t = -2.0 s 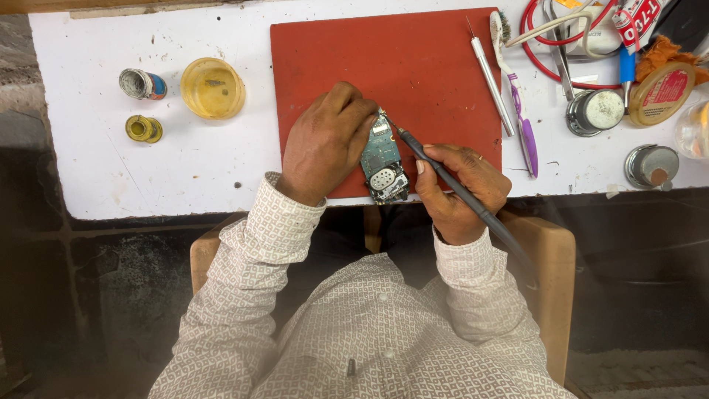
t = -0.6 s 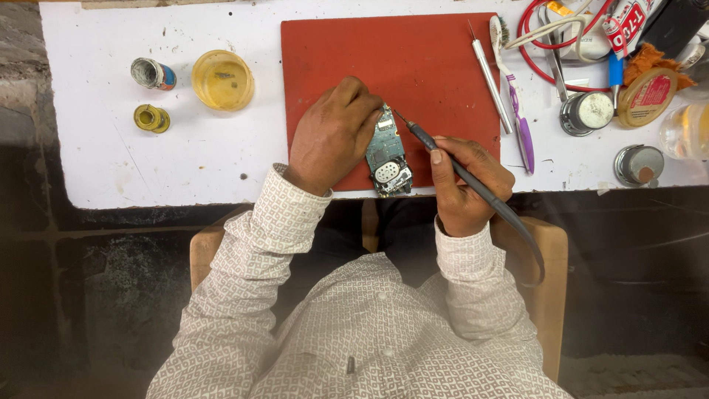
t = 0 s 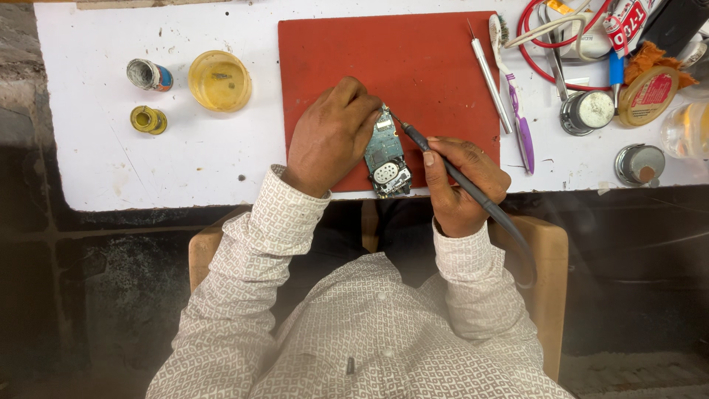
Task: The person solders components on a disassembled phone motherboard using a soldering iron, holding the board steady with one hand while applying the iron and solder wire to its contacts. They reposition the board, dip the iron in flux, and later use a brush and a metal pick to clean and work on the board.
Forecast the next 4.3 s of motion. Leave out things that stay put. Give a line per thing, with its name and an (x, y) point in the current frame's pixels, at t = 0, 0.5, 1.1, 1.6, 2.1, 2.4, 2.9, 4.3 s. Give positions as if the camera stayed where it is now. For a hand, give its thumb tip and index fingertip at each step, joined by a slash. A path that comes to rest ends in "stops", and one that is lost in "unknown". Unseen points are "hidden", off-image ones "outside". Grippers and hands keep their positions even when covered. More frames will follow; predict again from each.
dark grey soldering iron: (458, 175) (457, 176) (457, 176) (467, 177) (494, 151) (499, 145) (500, 130) (464, 147)
yellow solder wire spool: (147, 120) (147, 120) (147, 120) (147, 120) (147, 120) (150, 114) (153, 105) (333, 147)
left hand: (377, 113)/(375, 108) (378, 114)/(374, 108) (376, 114)/(374, 108) (376, 113)/(374, 108) (345, 102)/(352, 85) (210, 103)/(190, 78) (174, 94)/(136, 74) (357, 146)/(343, 117)
right hand: (429, 148)/(433, 140) (429, 148)/(433, 141) (429, 148)/(434, 141) (440, 147)/(444, 139) (484, 132)/(478, 127) (491, 124)/(484, 117) (500, 116)/(490, 109) (492, 164)/(470, 143)

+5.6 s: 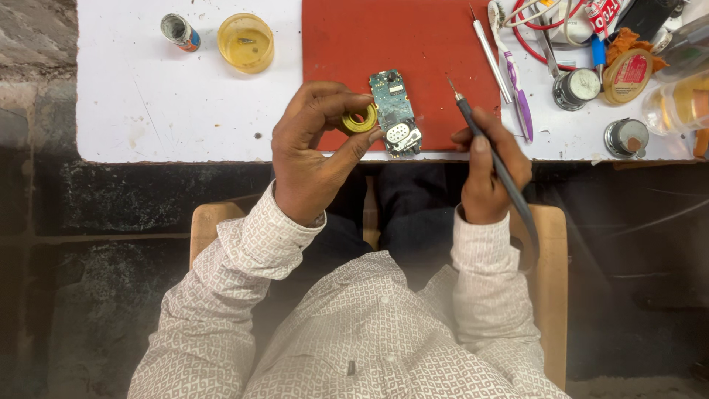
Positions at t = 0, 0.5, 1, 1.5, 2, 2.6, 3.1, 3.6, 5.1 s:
dark grey soldering iron: (491, 154) (513, 177) (489, 182) (476, 187) (484, 165) (517, 177) (486, 185) (483, 187) (510, 164)
yellow solder wire spool: (359, 116) (359, 118) (373, 128) (383, 135) (373, 129) (379, 130) (388, 141) (390, 141) (226, 77)
left hand: (378, 131)/(367, 101) (379, 133)/(366, 103) (390, 143)/(382, 113) (400, 152)/(391, 119) (390, 143)/(382, 113) (396, 148)/(389, 116) (404, 160)/(397, 126) (406, 161)/(399, 127) (246, 85)/(225, 67)
right hand: (479, 134)/(477, 114) (497, 165)/(500, 149) (489, 193)/(492, 178) (477, 194)/(477, 178) (471, 146)/(467, 127) (516, 176)/(514, 161) (491, 190)/(490, 170) (486, 194)/(485, 172) (509, 154)/(500, 147)

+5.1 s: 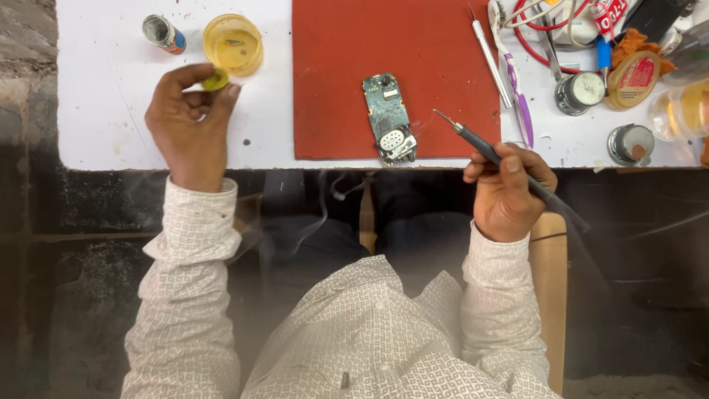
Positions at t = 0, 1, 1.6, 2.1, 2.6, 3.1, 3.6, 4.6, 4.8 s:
dark grey soldering iron: (510, 168) (478, 160) (473, 163) stops
yellow solder wire spool: (215, 79) (198, 96) stops
left hand: (238, 86)/(215, 68) (384, 99)/(381, 88) (385, 98)/(382, 93) stops
right hand: (508, 158)/(499, 151) (447, 146)/(456, 128) (444, 148)/(449, 130) (442, 147)/(446, 130) stops

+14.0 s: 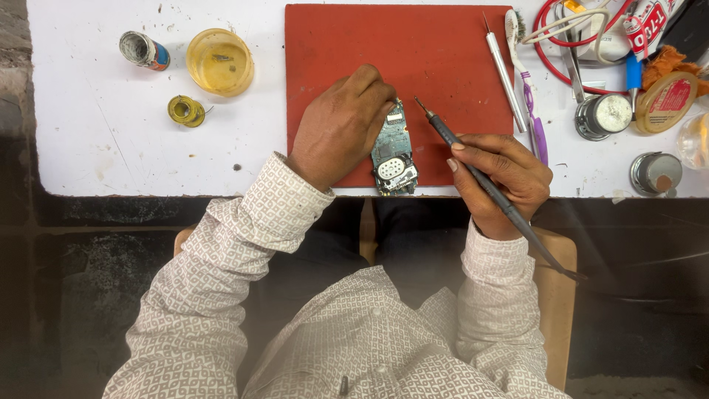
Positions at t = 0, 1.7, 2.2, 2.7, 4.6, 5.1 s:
left hand: (393, 104)/(388, 102) (364, 84)/(377, 73) (357, 72)/(376, 57) (349, 76)/(372, 58) (344, 89)/(354, 73) (373, 90)/(373, 81)
right hand: (454, 158)/(461, 144) outside unknown

